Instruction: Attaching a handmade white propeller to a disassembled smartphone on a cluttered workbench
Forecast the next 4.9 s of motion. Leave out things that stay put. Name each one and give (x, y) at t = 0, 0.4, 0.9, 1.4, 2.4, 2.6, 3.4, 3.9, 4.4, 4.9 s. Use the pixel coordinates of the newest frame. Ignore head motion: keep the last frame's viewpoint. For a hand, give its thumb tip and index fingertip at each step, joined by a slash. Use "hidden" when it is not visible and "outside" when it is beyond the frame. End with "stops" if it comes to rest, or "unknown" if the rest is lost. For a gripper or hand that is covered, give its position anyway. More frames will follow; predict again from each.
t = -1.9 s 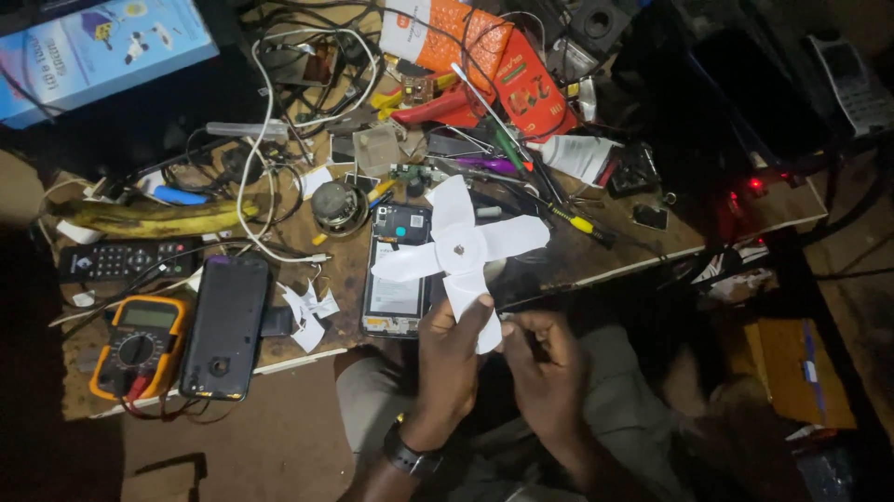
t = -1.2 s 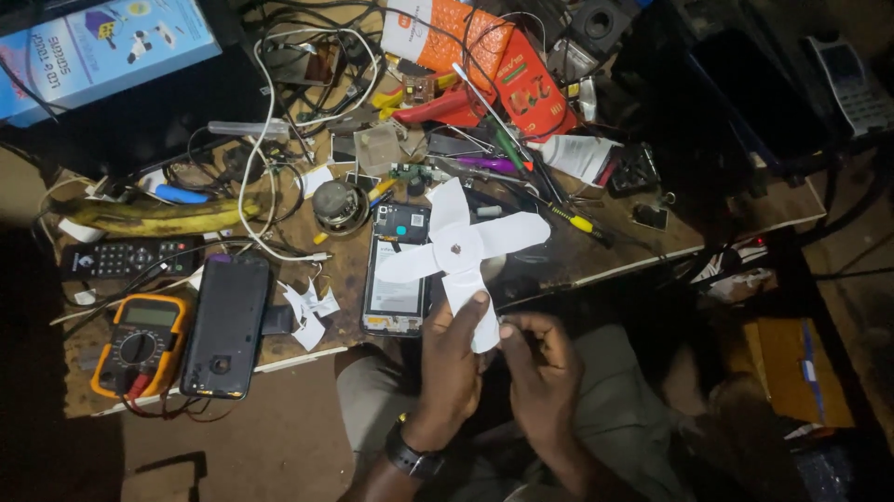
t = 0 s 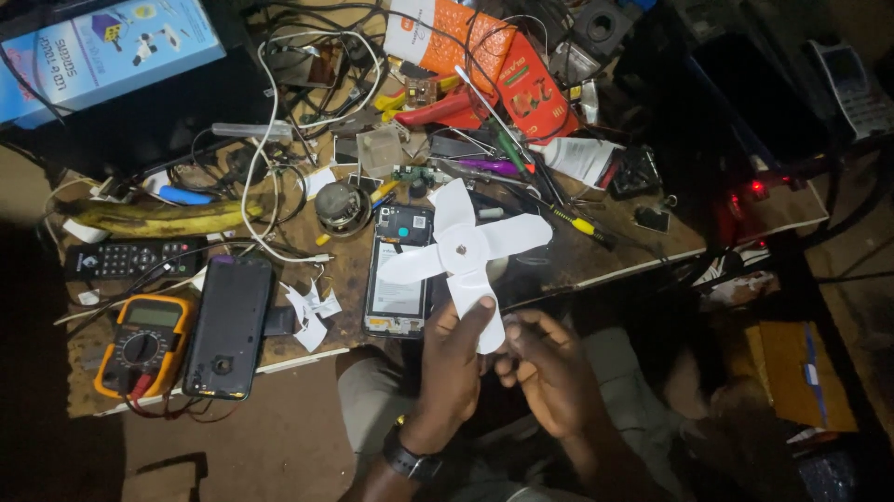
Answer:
small razor blade: (507, 322) (506, 347) (494, 349) (502, 337) (499, 323) stops
left hand: (489, 299)/(497, 265) (490, 300)/(496, 264) (470, 294)/(496, 273) (485, 315)/(496, 285) (485, 308)/(491, 288) (482, 311)/(492, 294) (482, 310)/(492, 277) (483, 310)/(493, 283) (482, 310)/(496, 292) (482, 310)/(495, 291)
right hand: (512, 329)/(505, 326) (520, 346)/(516, 340) (505, 353)/(501, 352) (521, 331)/(518, 328) (504, 328)/(500, 333) (499, 331)/(496, 335) stops

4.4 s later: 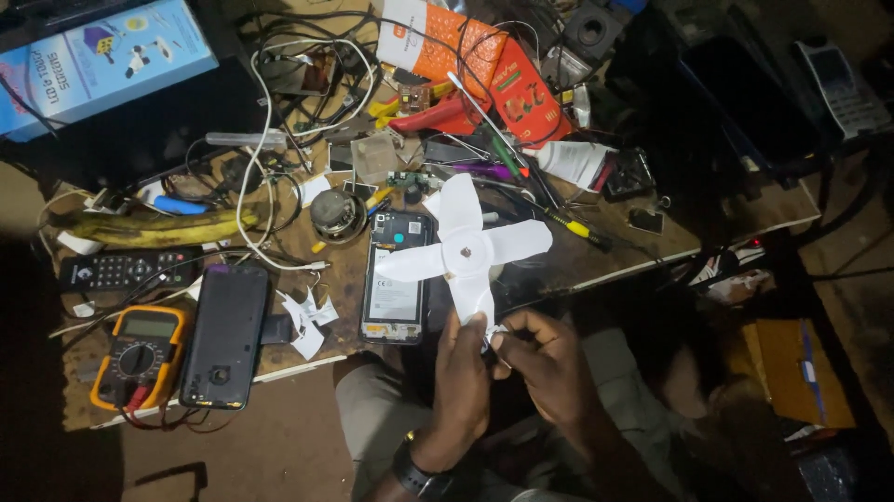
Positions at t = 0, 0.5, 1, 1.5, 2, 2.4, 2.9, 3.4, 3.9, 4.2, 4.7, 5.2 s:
small white plastic offcut: hidden hidden hidden hidden hidden hidden (501, 369) (496, 357) (492, 345) (430, 332) (333, 313) (327, 314)
left hand: (478, 315)/(493, 296) (478, 315)/(492, 295) (480, 314)/(491, 295) (489, 309)/(501, 301) (483, 307)/(496, 312) (481, 306)/(498, 308) (476, 309)/(490, 302) (468, 308)/(489, 291) (483, 335)/(499, 328) (461, 341)/(486, 342) (317, 305)/(319, 283) (457, 340)/(466, 348)
right hand: (494, 337)/(494, 345) (493, 333)/(494, 341) (497, 332)/(496, 340) (507, 330)/(504, 335) (499, 336)/(497, 343) (497, 342)/(497, 347) (493, 347)/(492, 353) (512, 341)/(510, 343) (501, 332)/(495, 327) (501, 318)/(494, 314) (504, 315)/(498, 309) (515, 312)/(509, 306)

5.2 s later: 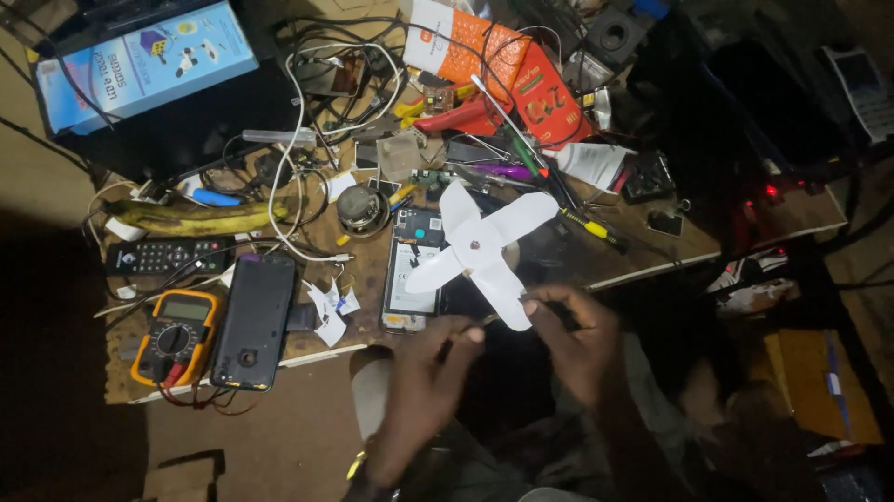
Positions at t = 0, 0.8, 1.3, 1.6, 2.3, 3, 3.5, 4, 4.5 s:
white four-blade propeller: (475, 245) (475, 247) (475, 247) (475, 248) (474, 248) (473, 249) (474, 250) (488, 244) (493, 245)
left hand: (474, 330)/(482, 339) (500, 304)/(515, 322) (507, 305)/(524, 326) (498, 303)/(518, 319) (508, 296)/(522, 325) (504, 297)/(522, 314) (521, 314)/(526, 340) (528, 269)/(534, 247) (542, 277)/(556, 227)
right hand: (531, 305)/(526, 300) (544, 318)/(538, 318) (541, 321)/(536, 314) (560, 308)/(553, 307) (550, 332)/(542, 331) (572, 314)/(563, 310) (569, 299)/(563, 296) (583, 264)/(578, 260) (590, 268)/(590, 270)

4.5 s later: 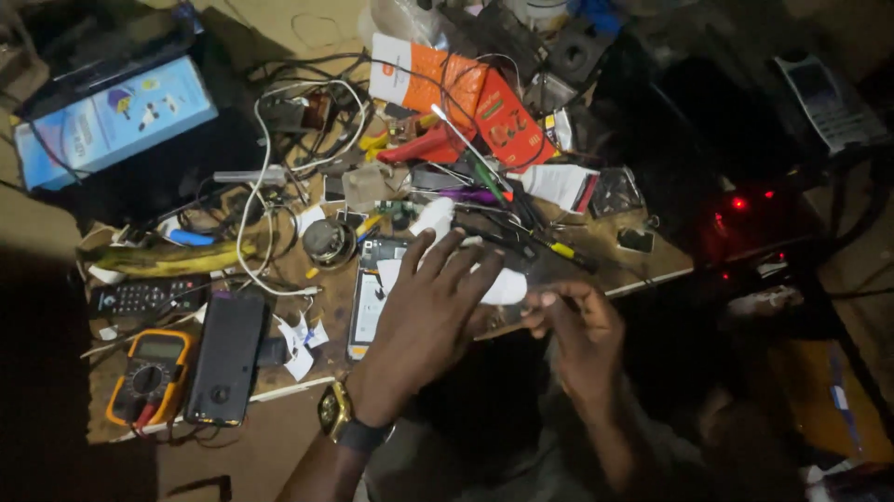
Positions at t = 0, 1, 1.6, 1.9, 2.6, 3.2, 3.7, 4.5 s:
white four-blade propeller: (444, 275) (436, 278) (444, 282) (445, 294) (442, 305) stops
left hand: (490, 306)/(499, 256) (469, 238)/(472, 223) (466, 242)/(466, 232) (470, 239)/(476, 235) (466, 253)/(460, 266) (471, 251)/(457, 267) (472, 254)/(451, 271) (479, 257)/(461, 268)
right hand: (545, 293)/(546, 294) (504, 256)/(501, 250) (494, 256)/(498, 249) (483, 254)/(492, 248) (482, 250)/(483, 243) (482, 243)/(481, 238) (477, 235)/(478, 228) (498, 231)/(498, 234)

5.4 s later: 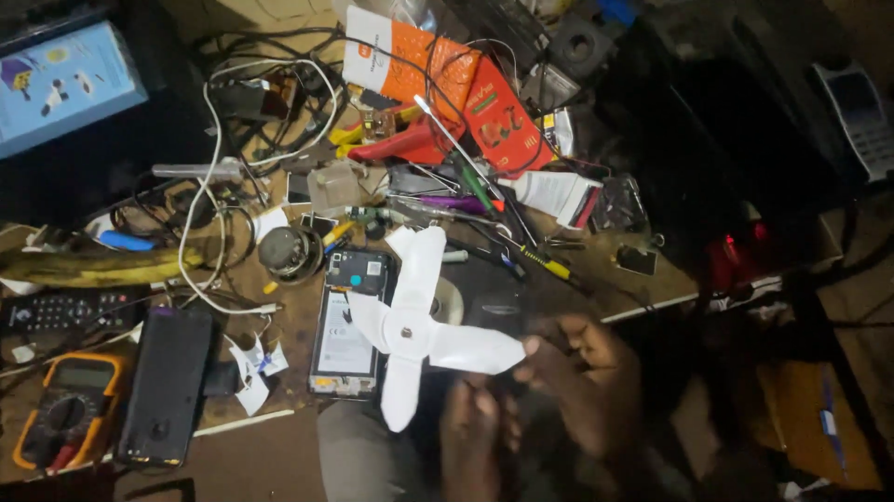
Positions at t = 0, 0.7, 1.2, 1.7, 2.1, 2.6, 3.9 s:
white four-blade propeller: (407, 332) (408, 329) (405, 328) (418, 330) (422, 329) (424, 327) (419, 316)
small razor blade: hidden (486, 378) (475, 380) (480, 384) (476, 384) (475, 386) (474, 394)
left hand: (485, 386)/(496, 390) (454, 360)/(459, 363) (452, 364)/(467, 380) (462, 368)/(472, 397) (462, 370)/(472, 401) (462, 367)/(471, 401) (458, 358)/(459, 385)
right hand: (530, 341)/(533, 334) (500, 380)/(491, 368) (480, 383)/(479, 394) (482, 390)/(478, 395) (477, 392)/(476, 399) (476, 392)/(479, 406) (470, 393)/(476, 411)

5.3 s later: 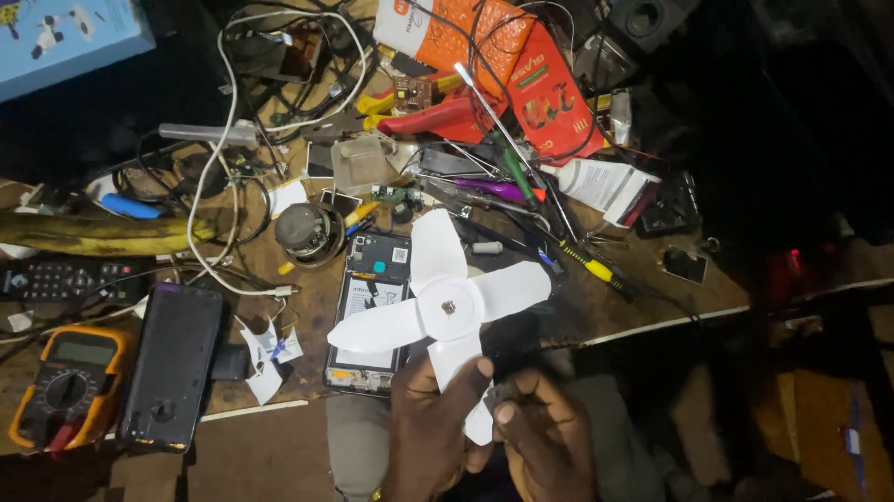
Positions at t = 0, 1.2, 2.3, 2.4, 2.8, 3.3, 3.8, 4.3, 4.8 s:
white four-blade propeller: (448, 307) (436, 307) (427, 299) (424, 304) (422, 299) (423, 303) (441, 300) (450, 305) (455, 307)
small razor blade: (500, 399) (509, 435) hidden hidden hidden hidden hidden (528, 279) (525, 276)
left hand: (492, 359)/(485, 385) (480, 357)/(496, 331) (468, 344)/(500, 374) (471, 340)/(507, 359) (502, 343)/(507, 363) (503, 444)/(519, 385) (496, 275)/(485, 288) (498, 275)/(511, 232) (506, 276)/(507, 261)
right hand: (502, 406)/(495, 408) (506, 426)/(499, 437) (545, 387)/(550, 390) (545, 376)/(557, 374) (543, 368)/(551, 366) (550, 341)/(564, 342) (561, 288)/(570, 287) (539, 286)/(539, 278) (531, 286)/(538, 278)

